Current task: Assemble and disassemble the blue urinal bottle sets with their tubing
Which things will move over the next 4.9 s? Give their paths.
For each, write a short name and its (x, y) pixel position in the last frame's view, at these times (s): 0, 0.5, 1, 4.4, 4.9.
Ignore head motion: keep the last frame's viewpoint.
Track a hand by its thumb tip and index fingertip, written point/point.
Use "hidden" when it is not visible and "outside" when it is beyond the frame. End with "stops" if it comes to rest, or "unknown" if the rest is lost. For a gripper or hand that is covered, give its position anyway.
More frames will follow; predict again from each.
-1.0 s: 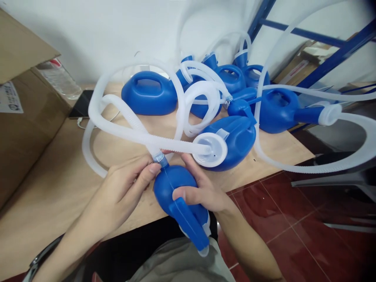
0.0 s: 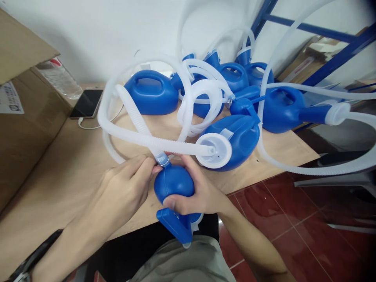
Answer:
small blue urinal receiver with handle: (177, 197) (179, 197) (179, 198) (85, 177) (80, 178)
long white corrugated tube: (135, 138) (135, 138) (138, 139) (141, 146) (142, 143)
left hand: (156, 169)/(150, 181) (159, 168)/(153, 180) (154, 167)/(157, 174) (85, 183)/(75, 163) (80, 185)/(68, 166)

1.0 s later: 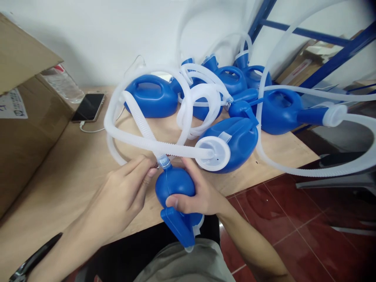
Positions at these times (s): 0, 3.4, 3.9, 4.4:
small blue urinal receiver with handle: (178, 200) (86, 179) (81, 180) (82, 179)
long white corrugated tube: (138, 142) (142, 149) (142, 146) (142, 143)
left hand: (154, 169)/(157, 177) (86, 186)/(76, 166) (81, 188)/(70, 169) (81, 194)/(73, 177)

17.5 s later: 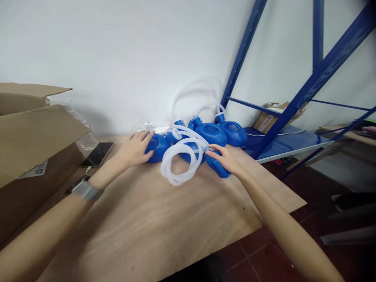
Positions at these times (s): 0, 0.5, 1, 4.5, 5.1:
large blue urinal bottle: (154, 148) (136, 155) (132, 176) hidden hidden
coiled white corrugated tube: (181, 161) (171, 160) (142, 155) outside outside
small blue urinal receiver with handle: (217, 162) (207, 176) (185, 173) outside (18, 83)
left hand: (151, 150)/(152, 133) (161, 144)/(153, 135) (133, 163)/(139, 149) unknown
right hand: (205, 151)/(203, 148) (196, 160)/(195, 147) (178, 146)/(180, 130) outside (39, 133)/(45, 122)

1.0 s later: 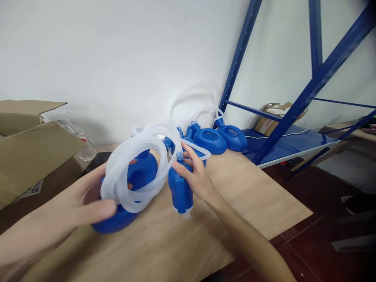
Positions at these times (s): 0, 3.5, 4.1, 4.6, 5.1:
large blue urinal bottle: (126, 192) hidden hidden outside hidden
coiled white corrugated tube: (136, 171) outside outside outside hidden
small blue urinal receiver with handle: (181, 186) outside (12, 105) stops
large blue urinal bottle: (194, 157) (194, 157) (194, 157) (194, 157) (152, 181)
looped white corrugated tube: hidden (182, 163) (182, 163) (182, 163) (165, 217)
right hand: (172, 161)/(176, 142) outside (31, 153)/(38, 140) (166, 171)/(167, 150) (186, 155)/(186, 150)

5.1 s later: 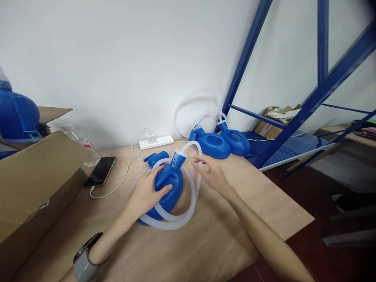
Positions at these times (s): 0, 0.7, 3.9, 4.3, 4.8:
large blue urinal bottle: (163, 192) (165, 190) hidden (170, 183) (184, 196)
looped white corrugated tube: (173, 225) (172, 224) hidden (173, 220) (190, 230)
large blue urinal bottle: (213, 146) (215, 155) hidden hidden hidden
right hand: (194, 164)/(193, 157) (220, 148)/(222, 148) (169, 173)/(165, 168) (185, 180)/(182, 162) (197, 170)/(196, 155)

